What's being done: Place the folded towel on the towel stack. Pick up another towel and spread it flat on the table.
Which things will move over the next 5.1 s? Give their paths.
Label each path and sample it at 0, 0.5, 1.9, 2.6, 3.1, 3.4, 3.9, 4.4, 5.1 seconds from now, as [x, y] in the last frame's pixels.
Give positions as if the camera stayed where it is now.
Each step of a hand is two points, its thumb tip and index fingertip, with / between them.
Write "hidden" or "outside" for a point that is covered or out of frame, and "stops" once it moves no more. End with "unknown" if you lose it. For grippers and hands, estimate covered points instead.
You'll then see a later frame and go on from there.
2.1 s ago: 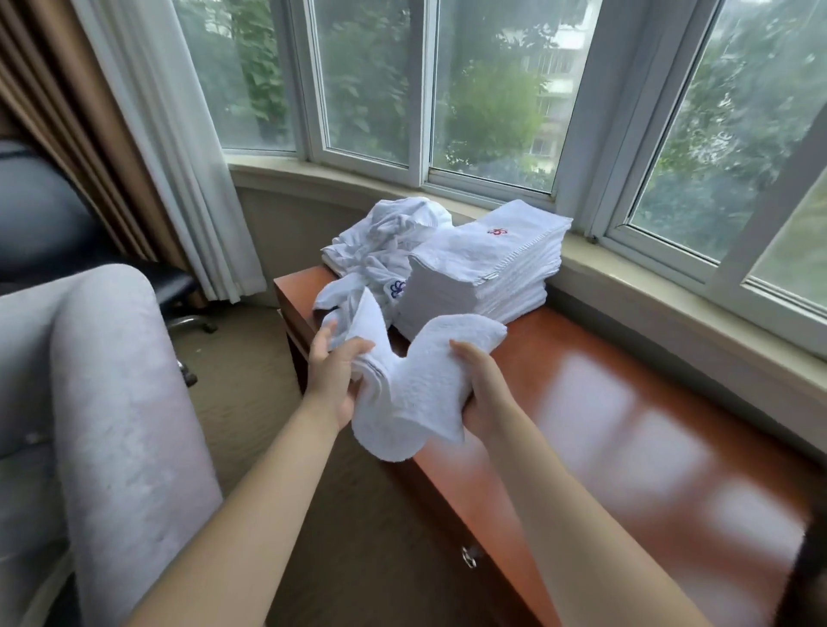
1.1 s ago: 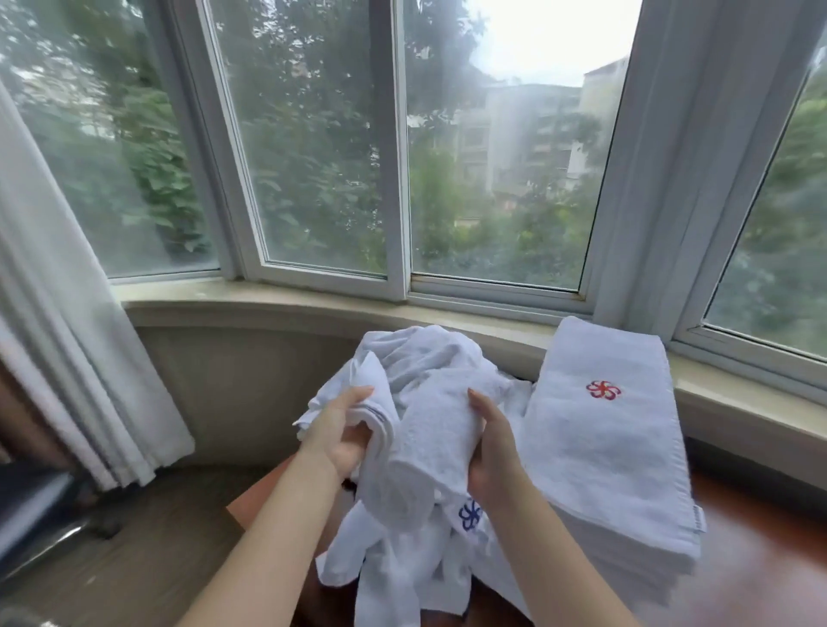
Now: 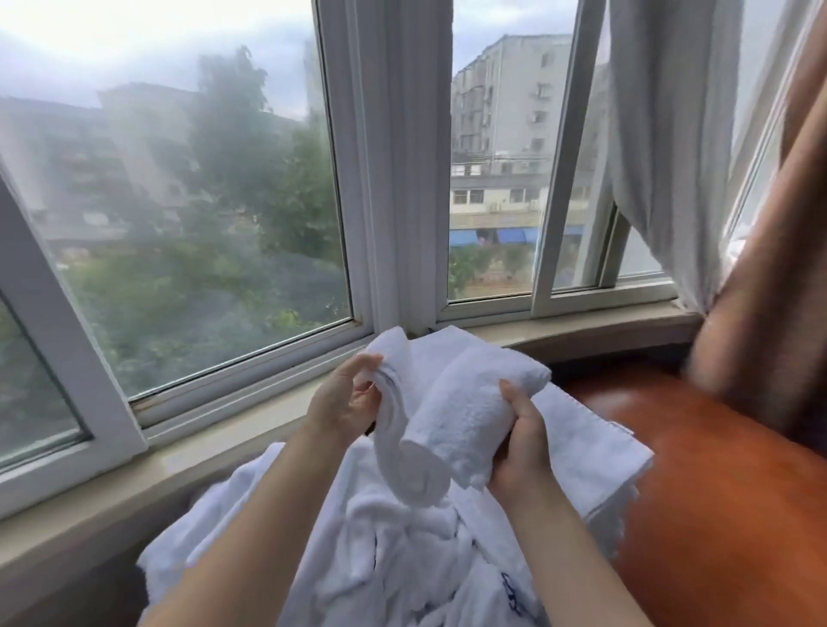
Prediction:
white towel with purple flower: [439, 416] [503, 399] [509, 400] stops
white towel with red flower: hidden hidden hidden hidden [335, 541] [286, 622] outside outside [736, 557]
left hand: [393, 360]/[372, 365] [416, 331]/[417, 346] [483, 403]/[479, 382] [389, 444]/[401, 419] [318, 536]/[316, 554] [272, 523]/[279, 520] outside outside [701, 512]/[707, 511]
right hand: [497, 377]/[467, 380] [553, 399]/[558, 417] [534, 460]/[561, 433] [481, 478]/[485, 459] [372, 570]/[406, 492] [313, 614]/[315, 584] outside [715, 605]/outside [773, 516]/[762, 494]

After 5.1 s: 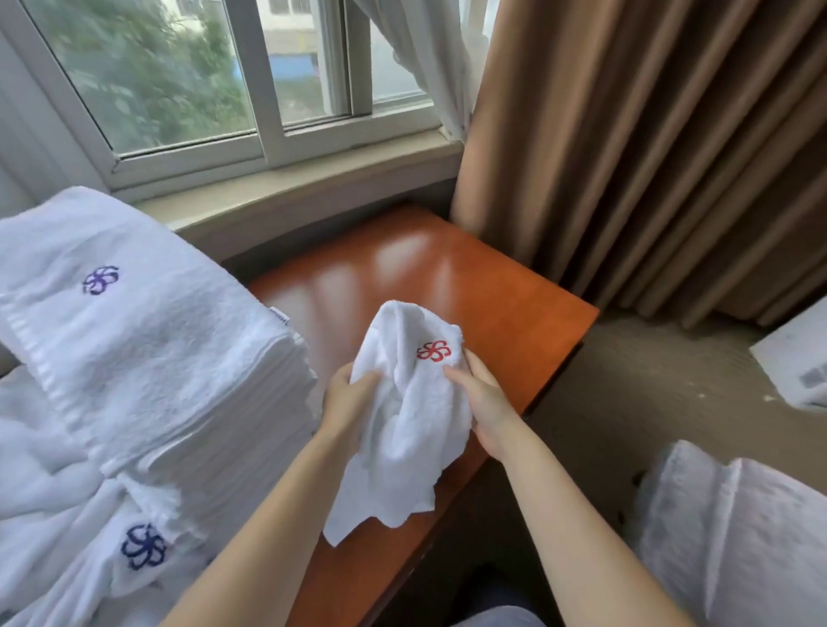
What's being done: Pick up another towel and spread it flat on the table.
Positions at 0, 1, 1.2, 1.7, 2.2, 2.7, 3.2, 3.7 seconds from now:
white towel with red flower: [403, 411] [504, 271] [503, 262] [548, 240] [523, 270] [456, 291] [450, 300] [479, 302]
left hand: [375, 378]/[384, 374] [489, 249]/[485, 253] [482, 250]/[483, 248] [557, 226]/[528, 232] [492, 283]/[488, 278] [394, 290]/[366, 274] [431, 314]/[393, 301] [462, 315]/[455, 331]
right hand: [436, 364]/[442, 339] [501, 239]/[489, 233] [500, 231]/[489, 219] [525, 209]/[513, 216] [484, 218]/[481, 223] [429, 242]/[426, 242] [429, 271]/[433, 273] [451, 258]/[452, 249]

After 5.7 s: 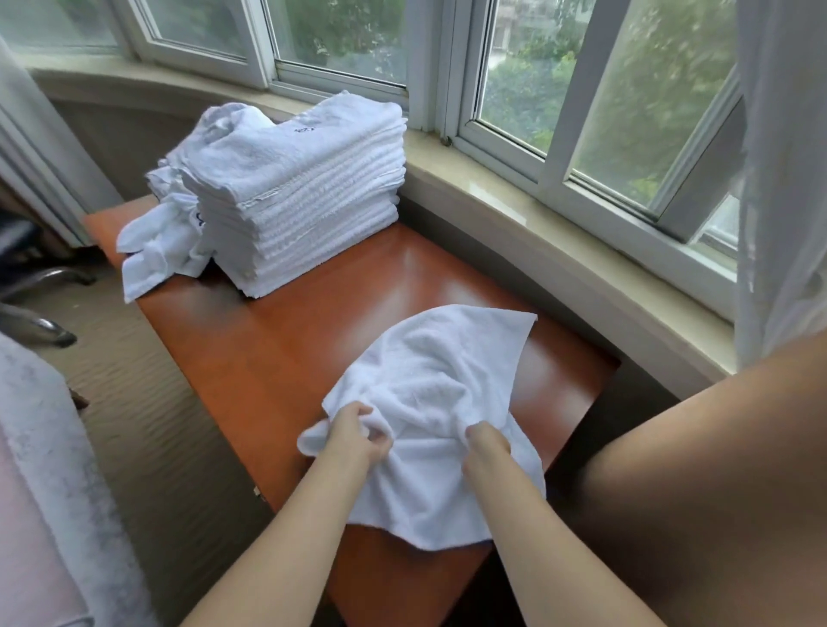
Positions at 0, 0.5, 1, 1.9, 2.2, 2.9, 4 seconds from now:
white towel with red flower: hidden [398, 262] [399, 381] [400, 427] [399, 425] [405, 430] [407, 438]

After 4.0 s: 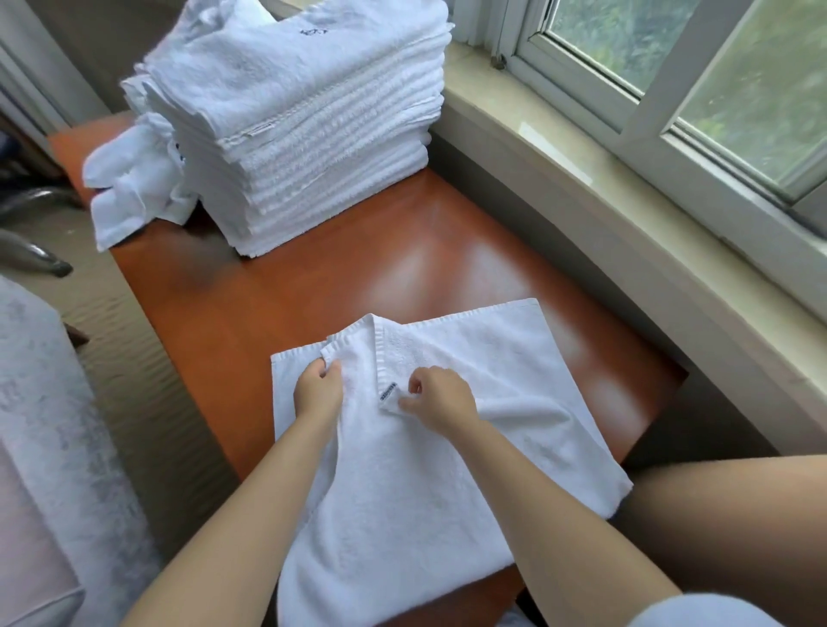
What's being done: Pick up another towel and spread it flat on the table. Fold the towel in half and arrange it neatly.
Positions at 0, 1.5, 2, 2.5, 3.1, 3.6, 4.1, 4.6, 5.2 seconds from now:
white towel with red flower: [426, 452] [431, 434] [428, 443] [395, 348] [384, 332] [405, 325] [407, 347] [416, 390] [420, 356]
left hand: [333, 363]/[339, 378] [293, 357]/[288, 368] [284, 355]/[285, 368] [160, 257]/[179, 260] outside/[5, 177] [112, 169]/[120, 146] [207, 382]/[214, 365] [234, 358]/[231, 345] [309, 315]/[290, 293]
right hand: [407, 395]/[412, 393] [538, 301]/[538, 310] [509, 315]/[511, 312] [599, 208]/[578, 240] outside/[757, 202] [707, 190]/[682, 184] [645, 382]/[649, 350] [603, 382]/[599, 364] [529, 335]/[550, 308]

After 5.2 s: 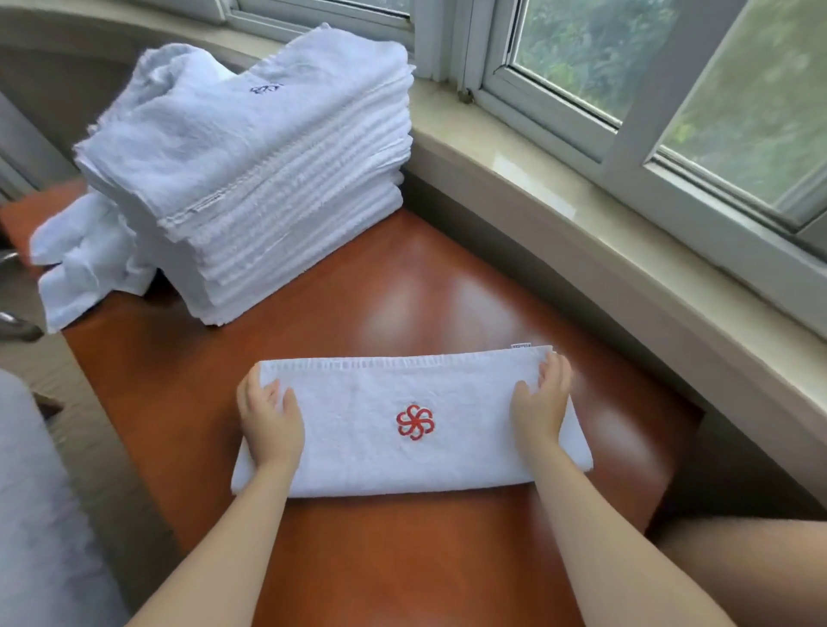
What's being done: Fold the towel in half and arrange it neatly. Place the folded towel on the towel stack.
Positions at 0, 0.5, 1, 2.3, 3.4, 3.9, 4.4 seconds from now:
white towel with red flower: [411, 424] [414, 425] [420, 461] [24, 438] [115, 64] [225, 85] [301, 163]
left hand: [284, 390]/[262, 367] [319, 405]/[303, 372] [281, 509]/[257, 477] outside outside outside [283, 19]/[314, 30]
right hand: [528, 387]/[547, 354] [504, 389]/[521, 359] [559, 484]/[589, 474] [0, 365]/outside outside [82, 83]/[173, 101] [117, 178]/[90, 137]

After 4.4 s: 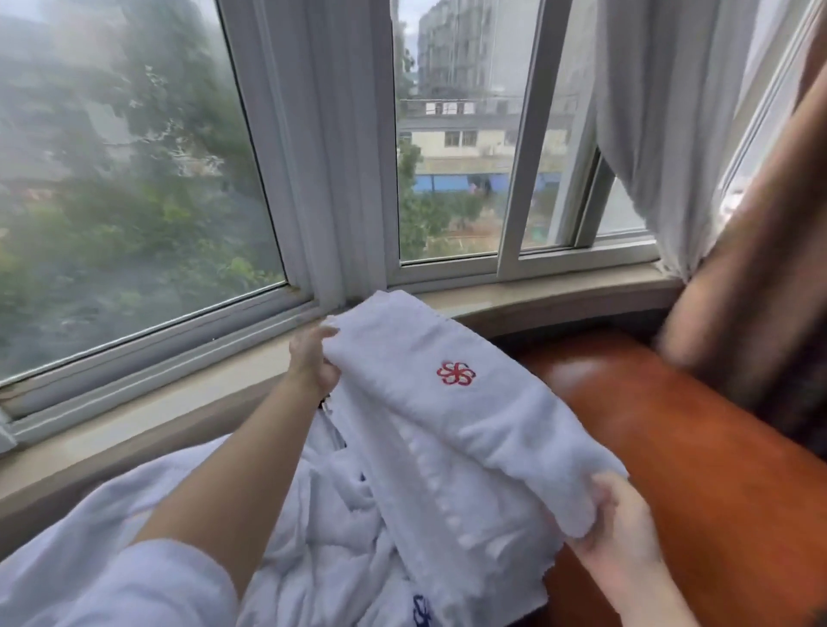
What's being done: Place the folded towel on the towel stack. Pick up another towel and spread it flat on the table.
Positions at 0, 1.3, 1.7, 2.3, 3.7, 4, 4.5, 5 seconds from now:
white towel with red flower: [463, 394] [447, 391] [449, 386] [445, 384] [456, 382] stops
white towel with blue flower: [388, 595] [388, 595] [388, 595] [388, 595] outside outside outside outside
left hand: [339, 329]/[333, 324] [352, 324]/[329, 299] [369, 354]/[361, 326] [383, 428]/[375, 406] outside/[203, 602] [107, 591]/[128, 548] [146, 564]/[134, 538] [143, 605]/[85, 589]
right hand: [582, 468]/[564, 461] [492, 464]/[487, 469] [509, 465]/[512, 460] [532, 501]/[514, 550] outside/[351, 566] [235, 619]/[241, 583] outside outside

